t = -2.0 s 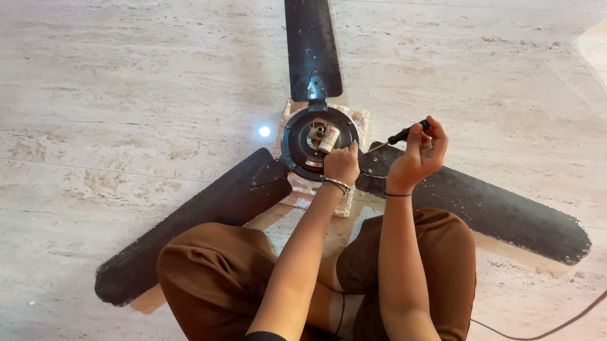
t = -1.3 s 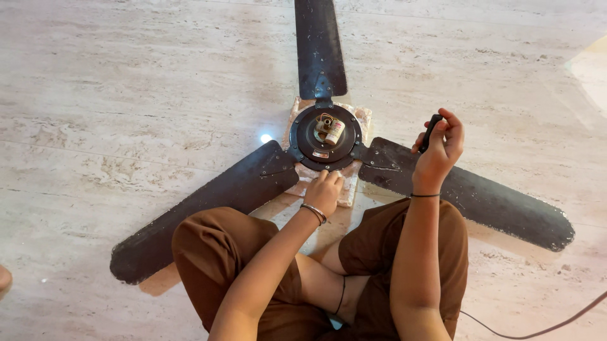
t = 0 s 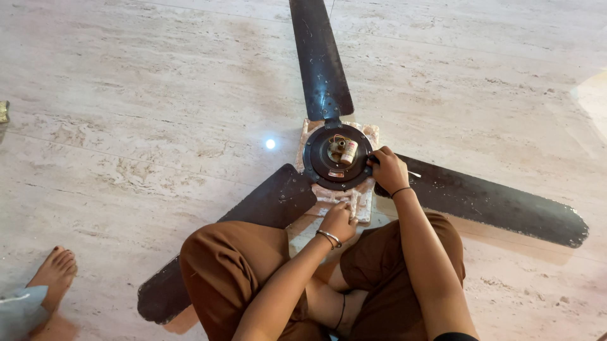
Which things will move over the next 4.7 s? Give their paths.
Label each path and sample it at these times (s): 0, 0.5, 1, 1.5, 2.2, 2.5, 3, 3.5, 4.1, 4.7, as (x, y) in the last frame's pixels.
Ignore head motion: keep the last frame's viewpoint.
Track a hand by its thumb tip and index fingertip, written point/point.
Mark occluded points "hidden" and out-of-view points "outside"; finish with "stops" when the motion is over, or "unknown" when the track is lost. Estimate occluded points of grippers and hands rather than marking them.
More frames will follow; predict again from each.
left hand: (355, 221)/(348, 221) (361, 214)/(352, 217) (383, 207)/(375, 210) (382, 189)/(384, 189) (382, 194)/(383, 191) (383, 193)/(385, 190) (386, 190)/(389, 189) (385, 198)/(386, 191) (388, 192)/(391, 191) (385, 197)/(388, 191)

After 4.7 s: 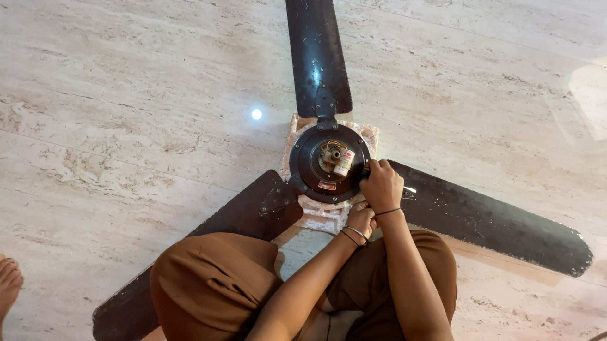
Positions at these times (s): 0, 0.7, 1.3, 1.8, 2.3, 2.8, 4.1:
black-handled screwdriver: (385, 180) (381, 184) (385, 186) (384, 188) (379, 184) (379, 187) (397, 157)
left hand: (379, 208)/(383, 202) (374, 203)/(379, 201) (371, 203)/(374, 201) (371, 211)/(374, 205) (372, 207)/(375, 206) (371, 204)/(371, 207) (380, 204)/(383, 202)
right hand: (369, 176)/(369, 167) (368, 178)/(371, 170) (368, 181)/(370, 178) (368, 179)/(369, 171) (367, 178)/(367, 169) (367, 177)/(370, 170) (393, 152)/(411, 148)

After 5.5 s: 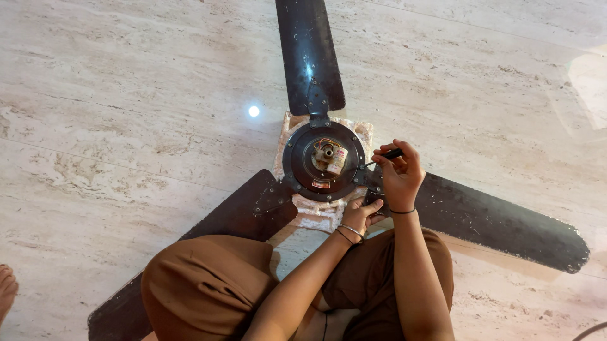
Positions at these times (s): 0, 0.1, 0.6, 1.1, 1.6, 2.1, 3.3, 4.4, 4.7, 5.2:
black-handled screwdriver: (383, 157) (383, 157) (377, 159) (378, 158) (366, 160) (373, 162) (377, 161) (389, 168) (383, 169) hidden
left hand: (379, 201)/(381, 199) (379, 201)/(381, 200) (378, 201)/(381, 198) (377, 202)/(380, 199) (376, 202)/(379, 200) (374, 203)/(376, 205) (370, 215)/(363, 216) (384, 166)/(386, 150) (372, 171)/(380, 158) (380, 172)/(388, 166)
right hand: (381, 156)/(394, 140) (382, 156)/(392, 139) (389, 157)/(383, 143) (391, 155)/(389, 138) (377, 165)/(368, 151) (384, 161)/(381, 147) (389, 159)/(385, 144) (376, 165)/(376, 158) (376, 167)/(374, 157) (380, 162)/(379, 164)

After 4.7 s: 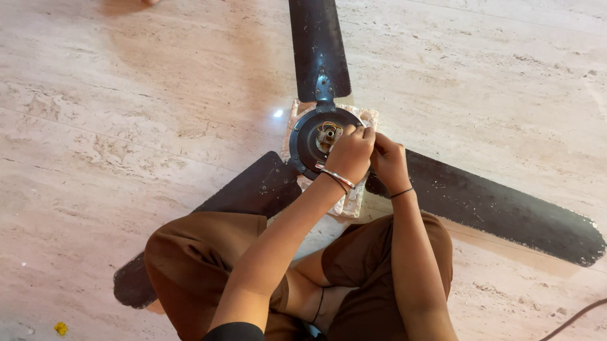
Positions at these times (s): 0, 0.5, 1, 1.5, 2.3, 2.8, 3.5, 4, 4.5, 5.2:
left hand: (363, 148)/(370, 135) (371, 149)/(378, 144) (378, 144)/(374, 132) (380, 144)/(380, 141) (389, 132)/(374, 138) (383, 136)/(376, 138) (381, 135)/(374, 138) (379, 149)/(377, 140) (381, 148)/(370, 131) (371, 149)/(373, 139)
right hand: (369, 146)/(368, 137) (377, 143)/(376, 145) (370, 148)/(374, 150) (368, 150)/(376, 153) (371, 143)/(376, 149) (368, 144)/(374, 148) (366, 147)/(372, 147) (371, 148)/(373, 147) (371, 147)/(372, 146) (367, 146)/(372, 139)

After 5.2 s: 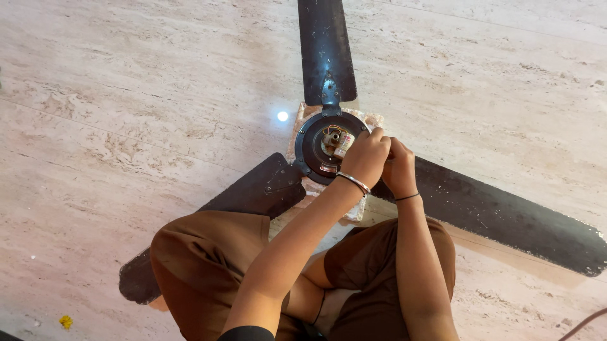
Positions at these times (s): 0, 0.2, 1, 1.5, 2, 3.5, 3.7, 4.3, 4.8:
black-handled screwdriver: (387, 153) (388, 154) (390, 147) (392, 148) (392, 148) hidden hidden (374, 138) (388, 145)
left hand: (380, 153)/(382, 144) (384, 153)/(386, 138) (397, 144)/(387, 146) (393, 146)/(391, 145) (396, 146)/(392, 143) (386, 155)/(390, 148) (389, 148)/(385, 146) (387, 126)/(386, 125) (401, 120)/(405, 120)
right hand: (376, 151)/(381, 144) (375, 152)/(378, 143) (381, 153)/(383, 157) (383, 150)/(388, 150) (385, 150)/(389, 154) (377, 155)/(384, 149) (379, 149)/(385, 149) (372, 151)/(376, 156) (388, 143)/(387, 140)

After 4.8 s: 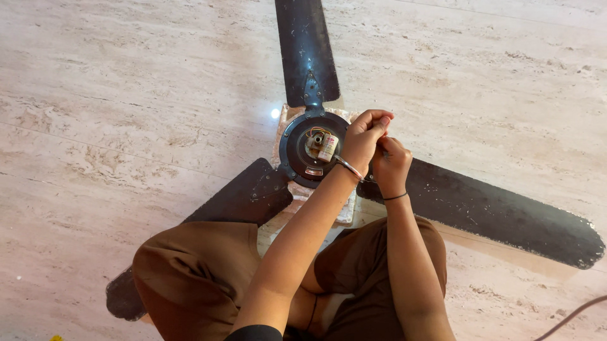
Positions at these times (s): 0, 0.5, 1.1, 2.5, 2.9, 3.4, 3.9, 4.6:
black-handled screwdriver: (377, 145) (377, 147) hidden (377, 149) (376, 152) (374, 153) (374, 158) hidden
left hand: (388, 118)/(393, 118) (387, 122)/(388, 121) (380, 120)/(387, 124) (384, 123)/(390, 127) (374, 122)/(380, 126) (383, 123)/(377, 144) (388, 132)/(371, 149) (394, 127)/(385, 142)
right hand: (376, 142)/(376, 139) (375, 145)/(374, 142) (371, 147)/(374, 150) (376, 145)/(375, 145) (370, 149)/(370, 145) (371, 153)/(372, 151) (367, 156)/(363, 149) (363, 158)/(364, 156)

